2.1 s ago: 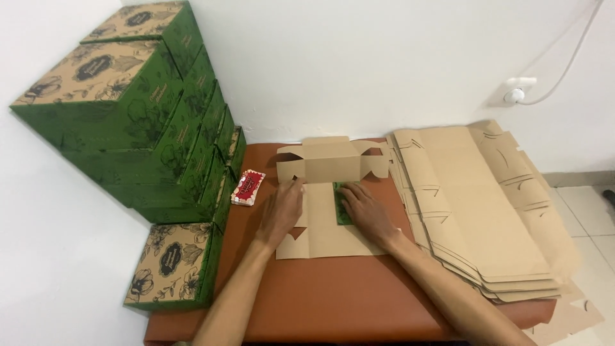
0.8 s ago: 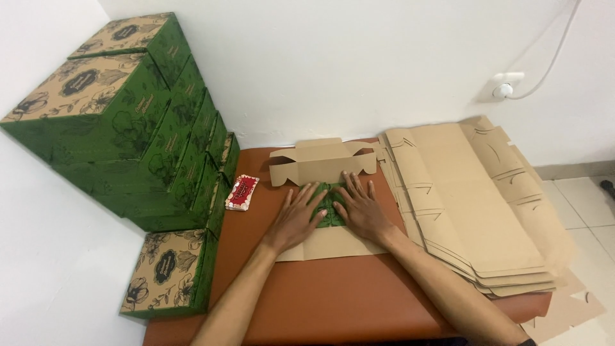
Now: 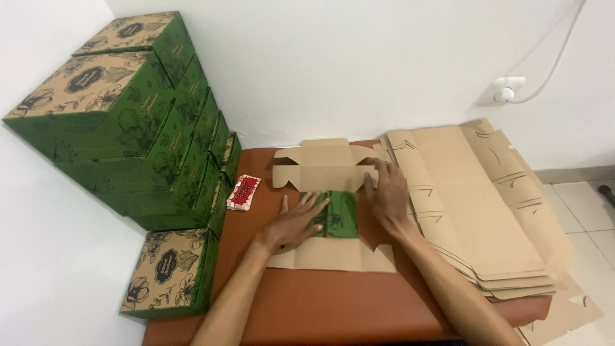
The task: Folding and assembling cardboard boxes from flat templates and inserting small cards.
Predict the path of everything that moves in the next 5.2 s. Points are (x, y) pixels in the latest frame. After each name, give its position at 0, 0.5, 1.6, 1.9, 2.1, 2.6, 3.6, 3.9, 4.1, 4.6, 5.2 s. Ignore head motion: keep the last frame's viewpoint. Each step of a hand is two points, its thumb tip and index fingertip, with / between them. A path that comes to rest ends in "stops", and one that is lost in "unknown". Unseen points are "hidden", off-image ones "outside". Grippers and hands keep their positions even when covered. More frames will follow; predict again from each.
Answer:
green floral cardboard box: (330, 207) (326, 213) (357, 197) (357, 195) (355, 190) (354, 185) stops
left hand: (321, 222)/(327, 199) (319, 227)/(321, 216) (334, 235)/(328, 182) (317, 221)/(305, 167) (314, 211)/(293, 164) (293, 226)/(307, 206) (317, 205)/(318, 202) (330, 204)/(332, 198) (333, 200)/(334, 197) (337, 207)/(333, 202) (339, 207)/(335, 202)
right hand: (366, 174)/(368, 160) (385, 165)/(392, 158) (428, 169)/(426, 162) (433, 175)/(439, 184) (429, 180)/(446, 194) (351, 206)/(346, 206) (350, 203)/(345, 202) (350, 206)/(345, 205) (347, 206)/(345, 204) (351, 209)/(344, 192) (430, 221)/(385, 194)

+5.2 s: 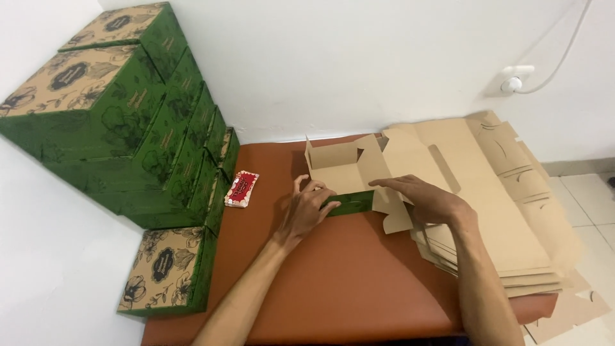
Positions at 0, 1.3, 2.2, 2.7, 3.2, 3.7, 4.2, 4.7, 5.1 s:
green floral cardboard box: (349, 179) (344, 176) (345, 175) (342, 175) (338, 175) (334, 180) (337, 189) (331, 192) (333, 184)
left hand: (338, 202)/(334, 196) (337, 201)/(334, 196) (336, 201)/(333, 196) (338, 202)/(334, 198) (339, 208)/(336, 204) (343, 210)/(338, 203) (291, 204)/(314, 189) (323, 214)/(319, 210) (329, 210)/(331, 201)
right hand: (431, 215)/(384, 188) (367, 203)/(367, 201) (364, 200)/(370, 203) (360, 204)/(364, 200) (352, 202)/(358, 198) (353, 198)/(357, 202) (376, 176)/(362, 173) (369, 224)/(350, 208) (355, 215)/(360, 208)

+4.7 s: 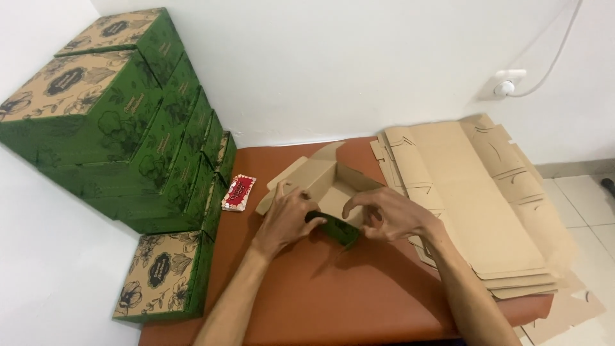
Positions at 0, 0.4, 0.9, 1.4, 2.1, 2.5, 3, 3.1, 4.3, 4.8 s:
green floral cardboard box: (329, 197) (330, 189) (331, 187) (333, 188) (331, 187) (330, 187) (331, 187) (331, 187) (339, 193) (340, 191)
left hand: (320, 219)/(316, 215) (326, 215)/(328, 206) (325, 217)/(327, 188) (327, 217)/(328, 188) (302, 224)/(321, 224) (322, 209)/(322, 196) (328, 211)/(329, 206) (325, 210)/(329, 206) (317, 208)/(324, 204) (329, 208)/(318, 208)
right hand: (366, 228)/(347, 213) (353, 220)/(357, 212) (358, 203)/(366, 202) (355, 209)/(360, 201) (350, 212)/(354, 204) (353, 213)/(356, 205) (352, 213)/(353, 206) (352, 214)/(354, 207) (369, 183)/(363, 178) (370, 181)/(370, 173)

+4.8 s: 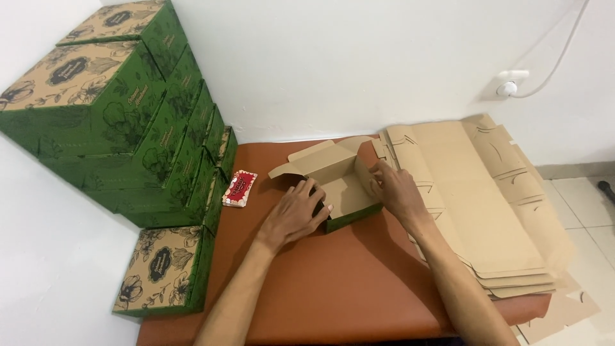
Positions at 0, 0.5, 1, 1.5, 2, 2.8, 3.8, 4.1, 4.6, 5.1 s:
green floral cardboard box: (341, 188) (342, 189) (342, 189) (343, 188) (339, 192) (340, 191) (342, 194) (342, 194) (340, 188) (325, 190)
small red card: (239, 186) (239, 186) (239, 186) (239, 186) (239, 186) (244, 182) (343, 176) (330, 205) stops
left hand: (331, 205)/(319, 205) (323, 206)/(317, 209) (325, 206)/(318, 208) (314, 204)/(314, 204) (306, 205)/(308, 188) (249, 198)/(243, 196) (324, 183)/(330, 173) (302, 170)/(301, 163) (289, 169)/(291, 156) (290, 170)/(288, 151)
right hand: (372, 180)/(372, 171) (378, 185)/(374, 180) (379, 187)/(374, 185) (382, 188)/(375, 190) (371, 192)/(375, 199) (369, 163)/(376, 164) (356, 174)/(356, 163) (370, 161)/(373, 148) (378, 159)/(380, 147) (373, 162)/(367, 147)

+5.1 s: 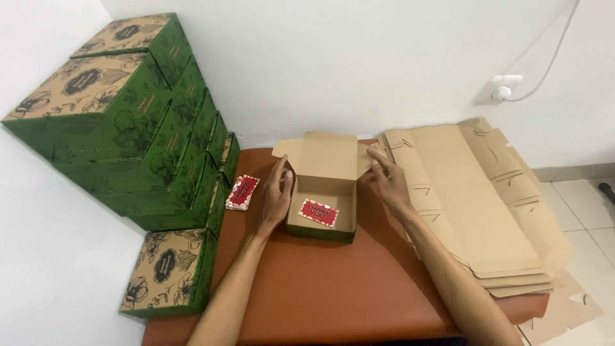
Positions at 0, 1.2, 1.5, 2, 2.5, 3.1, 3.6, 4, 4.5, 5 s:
green floral cardboard box: (325, 192) (337, 192) (337, 194) (336, 194) (332, 189) stops
left hand: (291, 173)/(288, 154) (303, 188)/(304, 162) (307, 190)/(309, 169) (307, 197)/(310, 174) (315, 198)/(319, 180) (312, 198)/(320, 184) (306, 195)/(320, 182) (301, 192)/(308, 178) (308, 207)/(298, 209) (309, 211)/(321, 200)
right hand: (372, 165)/(366, 150) (369, 183)/(363, 156) (365, 187)/(362, 160) (357, 190)/(357, 166) (354, 198)/(349, 169) (353, 205)/(347, 176) (355, 203)/(347, 174) (356, 202)/(348, 176) (353, 206)/(347, 177) (350, 210)/(341, 201)

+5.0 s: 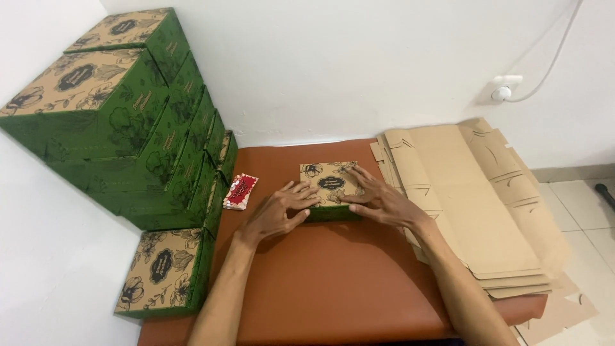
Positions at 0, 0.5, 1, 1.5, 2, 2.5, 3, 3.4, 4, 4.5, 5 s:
green floral cardboard box: (331, 190) (331, 192) (327, 202) (172, 278) (85, 314) (97, 342) stops
flat brown cardboard box template: (467, 199) (467, 199) (467, 199) (467, 199) (467, 199) (467, 199) (467, 199) (404, 183) (401, 182) (354, 217) (349, 211)
left hand: (308, 211)/(320, 200) (312, 214)/(321, 199) (311, 214)/(320, 200) (233, 288)/(233, 269) (173, 320)/(161, 301) (214, 301)/(203, 287) (339, 193)/(341, 188) (349, 179)/(337, 179) (341, 165)/(335, 164) (297, 194)/(288, 189) (289, 194)/(289, 189)
right hand: (349, 211)/(340, 201) (348, 213)/(338, 203) (348, 211)/(336, 199) (277, 240)/(254, 233) (196, 254)/(175, 256) (224, 239)/(216, 227) (415, 148)/(420, 137) (421, 148)/(435, 137) (419, 146)/(432, 137) (394, 184)/(396, 167) (383, 202)/(383, 182)

